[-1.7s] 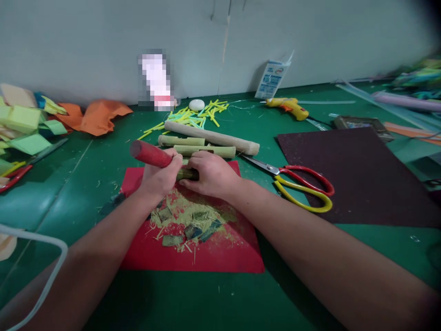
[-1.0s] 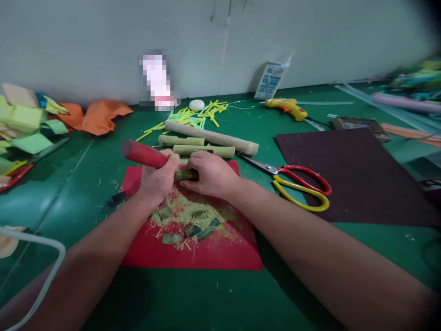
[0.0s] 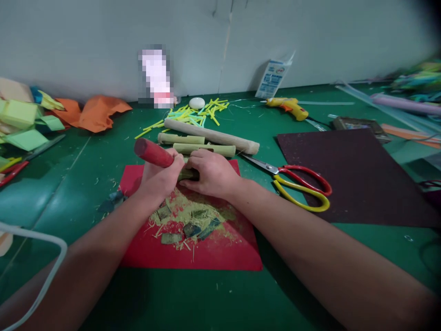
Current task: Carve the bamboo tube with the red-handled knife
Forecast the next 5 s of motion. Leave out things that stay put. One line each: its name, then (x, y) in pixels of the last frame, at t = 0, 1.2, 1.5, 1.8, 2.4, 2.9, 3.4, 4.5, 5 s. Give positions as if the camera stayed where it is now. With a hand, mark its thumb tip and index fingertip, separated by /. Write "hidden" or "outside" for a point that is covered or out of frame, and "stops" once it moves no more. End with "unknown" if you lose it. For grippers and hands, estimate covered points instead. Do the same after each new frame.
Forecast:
red-handled knife: (158, 156) (140, 156) (144, 161) (145, 164) (145, 170) (140, 165) (144, 167) (146, 165) (154, 178)
left hand: (181, 156)/(174, 169) (174, 153)/(169, 162) (176, 157)/(174, 166) (176, 160)/(175, 169) (175, 167)/(176, 175) (170, 163)/(171, 174) (176, 162)/(176, 172) (174, 153)/(174, 163) (186, 162)/(175, 143)
right hand: (183, 181)/(189, 174) (183, 181)/(183, 171) (184, 182)/(184, 170) (182, 185)/(185, 172) (182, 185)/(185, 173) (182, 186)/(184, 173) (181, 185)/(185, 173) (191, 177)/(189, 167) (184, 174)/(173, 156)

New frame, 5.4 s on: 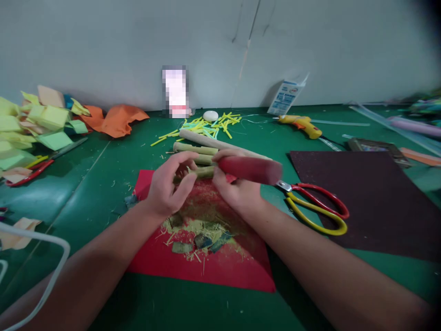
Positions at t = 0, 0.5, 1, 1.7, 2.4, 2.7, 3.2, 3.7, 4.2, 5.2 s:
red-handled knife: (245, 167) (247, 166) (239, 165) (234, 168) (243, 167) (262, 164) (221, 185) (216, 188) (270, 162) (239, 161)
short green bamboo tube: (203, 172) (202, 179) (203, 182) (201, 178) (203, 178) (207, 156) (193, 161) (190, 165) (211, 173) (206, 182)
left hand: (199, 177)/(200, 158) (205, 183)/(201, 176) (207, 187)/(205, 179) (206, 184)/(202, 176) (204, 183)/(204, 175) (205, 167)/(205, 161) (199, 153)/(188, 153) (166, 144)/(177, 148) (203, 157)/(198, 163) (208, 189)/(205, 182)
right hand: (213, 168)/(211, 161) (214, 158)/(214, 165) (211, 166)/(214, 175) (206, 165)/(210, 171) (215, 159)/(214, 156) (235, 144)/(239, 135) (195, 179)/(203, 161) (202, 178)/(197, 165) (239, 143)/(226, 148) (212, 165)/(215, 172)

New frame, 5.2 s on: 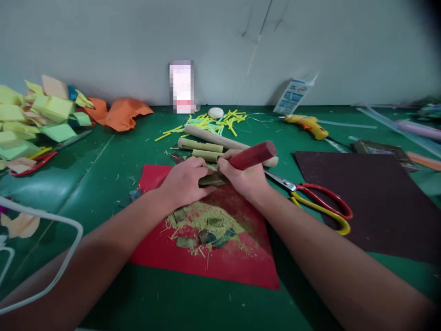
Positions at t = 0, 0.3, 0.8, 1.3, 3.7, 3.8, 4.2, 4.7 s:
red-handled knife: (247, 159) (246, 158) (235, 170) (240, 156) (237, 155) (239, 154) (242, 153) (240, 159)
right hand: (219, 162)/(221, 169) (218, 163)/(221, 169) (213, 169)/(215, 174) (215, 166)/(219, 171) (216, 165)/(222, 170) (217, 166)/(222, 171) (218, 163)/(221, 169) (215, 167)/(220, 173)

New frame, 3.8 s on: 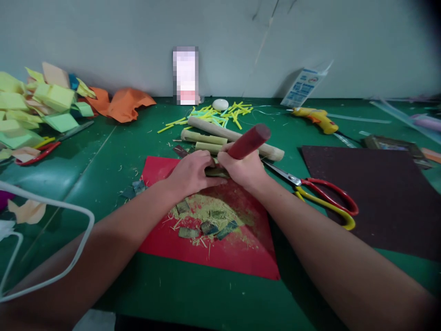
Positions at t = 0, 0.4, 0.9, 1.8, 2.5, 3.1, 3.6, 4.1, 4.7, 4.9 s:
red-handled knife: (244, 146) (248, 145) (245, 152) (249, 148) (247, 142) (248, 144) (255, 143) (253, 141) (251, 145) (251, 145)

